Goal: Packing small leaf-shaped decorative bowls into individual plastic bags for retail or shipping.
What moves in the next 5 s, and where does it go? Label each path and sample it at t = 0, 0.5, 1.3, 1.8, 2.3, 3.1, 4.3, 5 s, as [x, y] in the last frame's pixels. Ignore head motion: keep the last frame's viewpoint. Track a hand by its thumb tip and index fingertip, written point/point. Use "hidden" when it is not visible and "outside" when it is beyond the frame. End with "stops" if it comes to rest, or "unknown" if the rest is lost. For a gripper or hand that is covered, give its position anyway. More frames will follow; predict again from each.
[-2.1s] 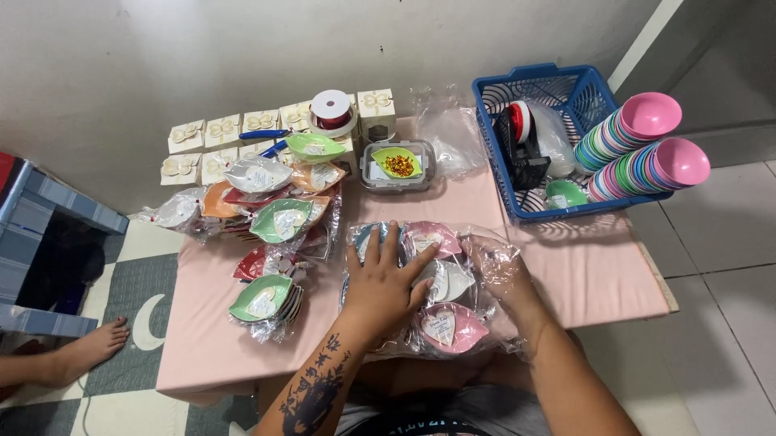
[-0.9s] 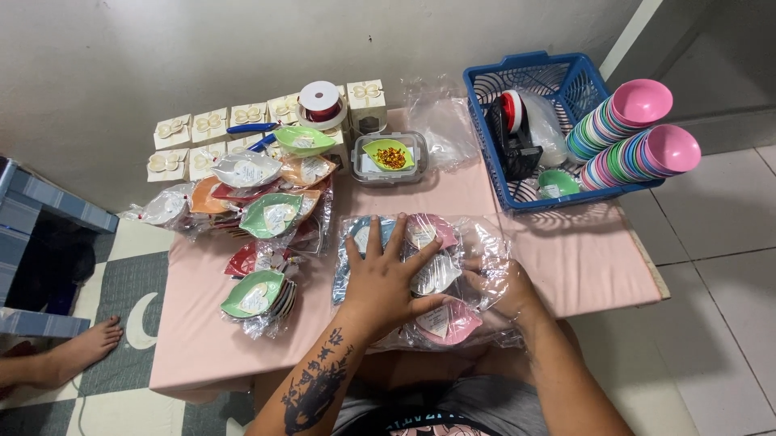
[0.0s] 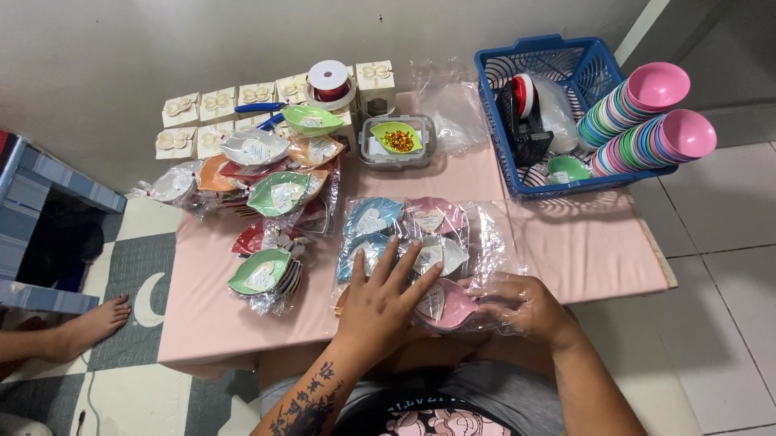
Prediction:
left hand: [436, 334]/[439, 262] [434, 337]/[441, 262] [458, 321]/[450, 257] [465, 317]/[450, 257] [447, 338]/[463, 291] [424, 381]/[424, 369] [409, 383]/[402, 397] [409, 388]/[401, 400]
right hand: [483, 315]/[477, 297] [478, 313]/[465, 297] [493, 320]/[469, 287] [470, 317]/[467, 300] [456, 339]/[458, 319] [409, 338]/[419, 315] [388, 347]/[428, 335] [401, 333]/[415, 303]

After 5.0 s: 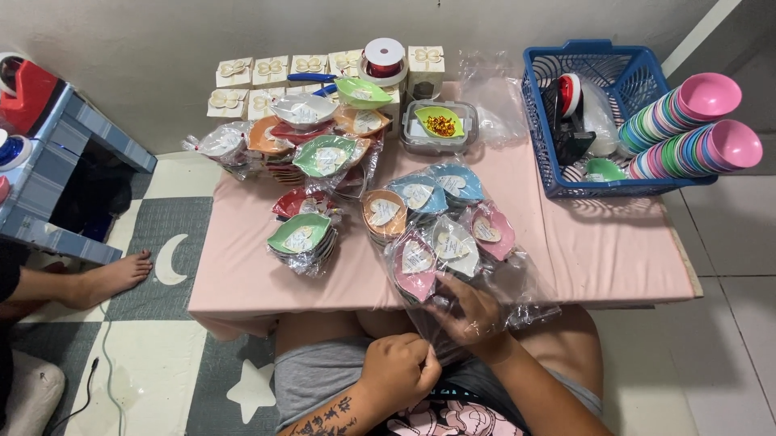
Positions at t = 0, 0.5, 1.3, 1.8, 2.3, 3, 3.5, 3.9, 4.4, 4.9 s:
large clear plastic bag of leaf bowls: [449, 240] [445, 238] [439, 239] [439, 238] [445, 243] [439, 232] [437, 235] stops
left hand: [429, 354]/[420, 364] [433, 356]/[423, 363] [491, 244]/[496, 206] [491, 243]/[493, 214] [497, 233]/[490, 201] [495, 213]/[488, 172] [492, 214]/[488, 172] [491, 212]/[484, 174] [482, 216]/[482, 173] [494, 213]/[486, 171]
right hand: [426, 301]/[444, 274] [422, 301]/[436, 277] [485, 291]/[485, 285] [490, 268]/[495, 264] [525, 228]/[521, 229] [501, 206]/[496, 181] [498, 198]/[492, 171] [485, 210]/[480, 184] [483, 203]/[482, 174] [516, 215]/[514, 185]

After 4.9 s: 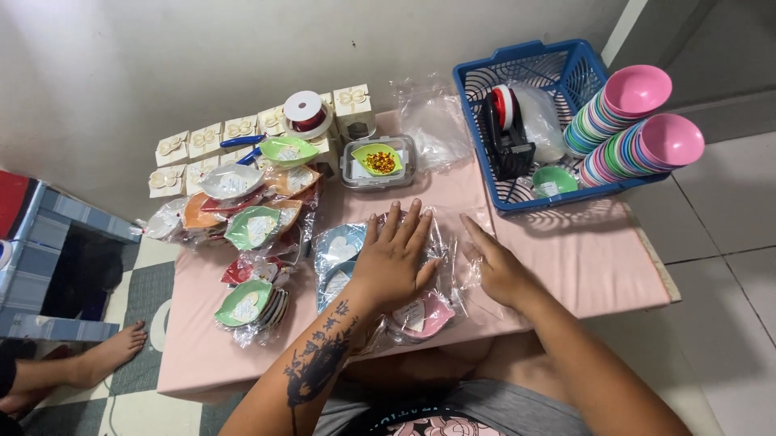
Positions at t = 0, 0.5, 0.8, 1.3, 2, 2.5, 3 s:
thin clear plastic strip: hidden [471, 276] [466, 271] [476, 258] [492, 238] [507, 283] [518, 269]
left hand: [437, 259]/[427, 213] [439, 261]/[427, 215] [439, 260]/[428, 214] [439, 260]/[428, 213] [435, 262]/[425, 214] [446, 284]/[427, 231] outside/[344, 418]
right hand: [467, 251]/[462, 219] [484, 252]/[478, 260] [480, 284]/[475, 279] [468, 199]/[445, 195] [486, 276]/[505, 223] [531, 323]/[534, 307] [525, 374]/[534, 354]

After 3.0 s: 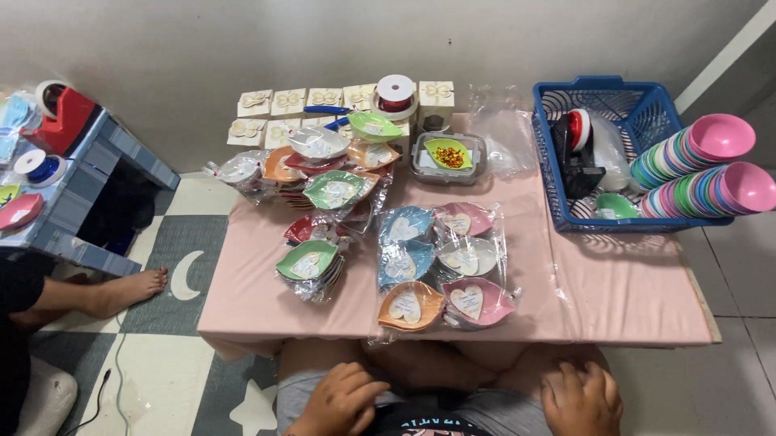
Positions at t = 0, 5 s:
stack of wrapped multicolored leaf bowls: [244, 176] [235, 217]
wrapped white leaf bowl: [239, 168] [246, 224]
left hand: [372, 404]/[385, 387] [248, 218]/[214, 197]

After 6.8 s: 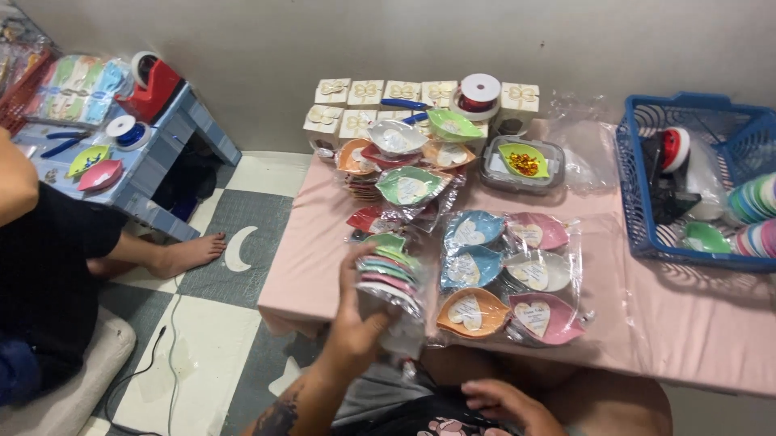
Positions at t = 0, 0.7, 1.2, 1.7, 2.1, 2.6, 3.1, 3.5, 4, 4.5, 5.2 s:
large clear plastic bag of leaf bowls: [509, 276] [509, 276] [514, 276] [508, 282] [507, 283] [511, 288] [505, 294] stops
stack of wrapped multicolored leaf bowls: [388, 281] [589, 329] [595, 183] [564, 210] [580, 223] [580, 223] [580, 223] [580, 223] [580, 223] [558, 229] [591, 217]
wrapped white leaf bowl: [386, 297] [604, 350] [586, 185] [561, 206] [587, 190] [688, 281] [608, 295] [600, 293] stops
wrapped pink leaf bowl: hidden hidden hidden hidden [602, 223] [602, 223] [602, 223] [602, 223] [602, 223] [554, 236] [559, 231]
left hand: [397, 314]/[371, 240] [544, 385]/[542, 292] [522, 353]/[554, 299] [499, 338]/[536, 305] [511, 357]/[538, 304] [574, 316]/[572, 254] [567, 326]/[560, 267] [586, 333]/[582, 273] [584, 338]/[584, 283] [583, 338]/[584, 284] [586, 338]/[582, 275]
right hand: [487, 428]/[477, 381] [573, 359]/[582, 294] [609, 210]/[600, 167] [572, 219]/[560, 185] [605, 194]/[599, 175] [699, 306]/[716, 281] [608, 314]/[607, 286] [632, 300]/[617, 278] [630, 281]/[635, 260] [558, 242]/[573, 198] [608, 309]/[623, 287]

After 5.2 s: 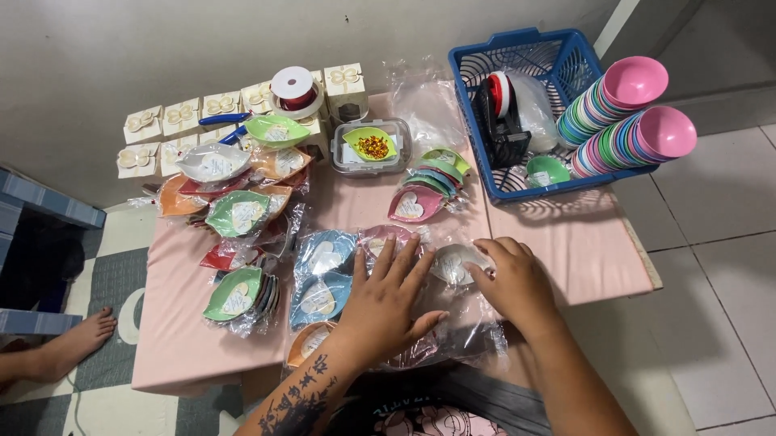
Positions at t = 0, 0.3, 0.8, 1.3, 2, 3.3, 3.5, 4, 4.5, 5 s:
wrapped pink leaf bowl: [416, 203] [416, 203] [416, 203] [416, 203] [416, 203] [416, 203] [416, 203] [406, 210] [408, 188] [491, 200]
left hand: [445, 312]/[430, 250] [440, 309]/[429, 248] [436, 281]/[434, 227] stops
right hand: [473, 268]/[480, 242] [476, 263]/[471, 253] [467, 238]/[471, 215] [492, 247]/[493, 226] [476, 278]/[457, 239] [414, 199]/[406, 192] [401, 200]/[384, 203] [411, 213]/[400, 209] [416, 172]/[409, 160] [505, 179]/[488, 168]

